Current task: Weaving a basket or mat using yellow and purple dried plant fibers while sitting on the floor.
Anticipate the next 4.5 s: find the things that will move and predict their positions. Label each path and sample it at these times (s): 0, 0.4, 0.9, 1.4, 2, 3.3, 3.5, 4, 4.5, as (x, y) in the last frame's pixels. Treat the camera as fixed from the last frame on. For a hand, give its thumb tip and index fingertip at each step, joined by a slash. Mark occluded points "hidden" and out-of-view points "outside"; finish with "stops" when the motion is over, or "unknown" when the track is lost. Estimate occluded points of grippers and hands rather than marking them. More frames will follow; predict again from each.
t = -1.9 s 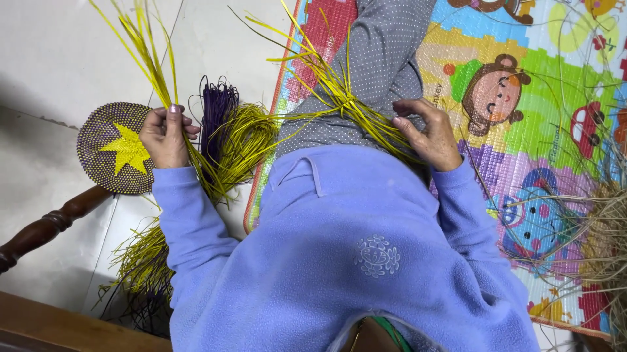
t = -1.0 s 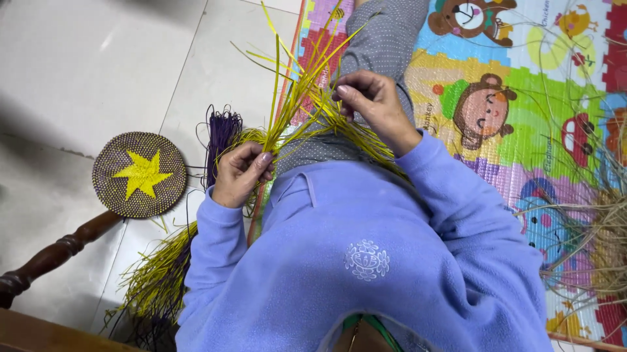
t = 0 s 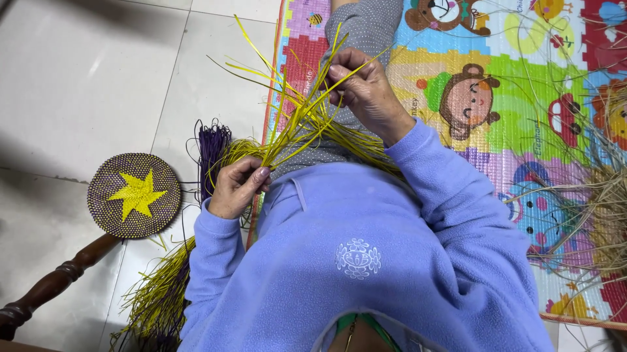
bunch of loose yellow fibers: (265, 162) (266, 164) (264, 163) (221, 160) (197, 166) (213, 146) (214, 145) (206, 149) (211, 162)
single yellow fiber strand: hidden hidden (316, 94) (309, 88) (356, 56) (327, 149) (380, 148) (407, 128) (374, 147)
left hand: (268, 173)/(268, 174) (266, 173)/(266, 174) (264, 169)/(267, 173) (223, 166)/(226, 167) (193, 163)/(184, 155) (245, 128)/(246, 129) (223, 129)/(222, 131) (211, 137)/(211, 136) (317, 175)/(318, 178)
right hand: (334, 71)/(332, 71) (336, 70)/(343, 35) (328, 80)/(329, 71) (354, 53)/(355, 43) (414, 33)/outside (412, 157)/(460, 137) (481, 148)/(545, 136) (606, 103)/(587, 85) (332, 185)/(323, 187)

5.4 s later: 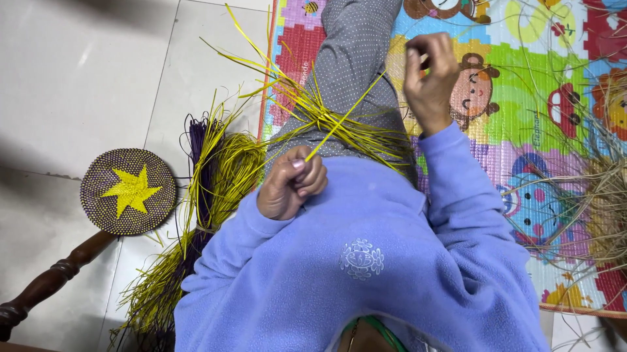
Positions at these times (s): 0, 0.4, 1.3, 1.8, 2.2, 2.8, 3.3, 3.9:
single yellow fiber strand: (348, 114) (354, 106) (350, 71) (357, 73) (371, 107) (327, 102) hidden hidden
left hand: (303, 165)/(295, 172) (256, 161)/(252, 172) (336, 117)/(336, 110) (331, 122)/(330, 119) (291, 133)/(292, 130) (211, 134)/(222, 138) (310, 115)/(303, 110) (304, 120)/(301, 117)
right hand: (414, 48)/(409, 49) (458, 58)/(456, 57) (353, 105)/(355, 99) (344, 112)/(346, 112) (454, 98)/(449, 92) (364, 90)/(364, 89) (335, 103)/(334, 106) (327, 108)/(326, 110)

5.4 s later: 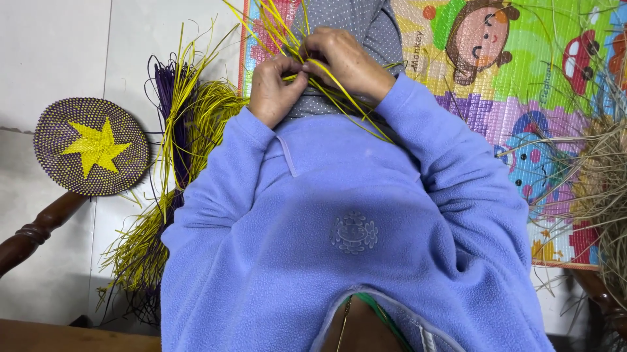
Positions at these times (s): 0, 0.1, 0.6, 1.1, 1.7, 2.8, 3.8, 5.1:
left hand: (302, 76)/(300, 72) (300, 75)/(300, 72) (300, 72)/(301, 71) (300, 77)/(304, 73) (303, 76)/(301, 77) (306, 74)/(305, 75) (304, 73)/(298, 83) (305, 63)/(306, 63)
right hand: (308, 69)/(309, 60) (311, 66)/(306, 62) (314, 78)/(308, 78) (314, 75)/(311, 72) (313, 70)/(309, 61) (322, 67)/(316, 57) (317, 87)/(318, 86) (328, 95)/(327, 90)

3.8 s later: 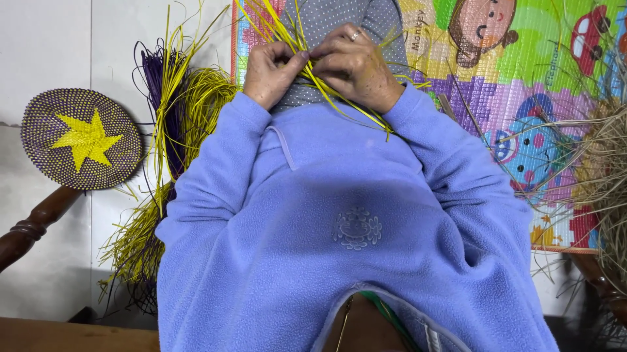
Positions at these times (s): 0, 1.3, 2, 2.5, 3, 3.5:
partly woven yellow fiber bundle: (307, 61) (311, 60) (322, 56) (311, 51) (301, 58) (301, 58)
bunch of loose yellow fibers: (167, 95) (167, 95) (167, 95) (167, 95) (146, 67) (110, 67)
left hand: (302, 58)/(296, 69) (304, 48)/(305, 47) (316, 51)/(306, 55) (304, 33)/(300, 39) (141, 43)/(133, 49) (115, 68)/(107, 63)
right hand: (317, 74)/(317, 73) (328, 82)/(327, 77) (325, 75)/(337, 43) (373, 72)/(373, 64) (424, 76)/(420, 10) (364, 103)/(356, 62)

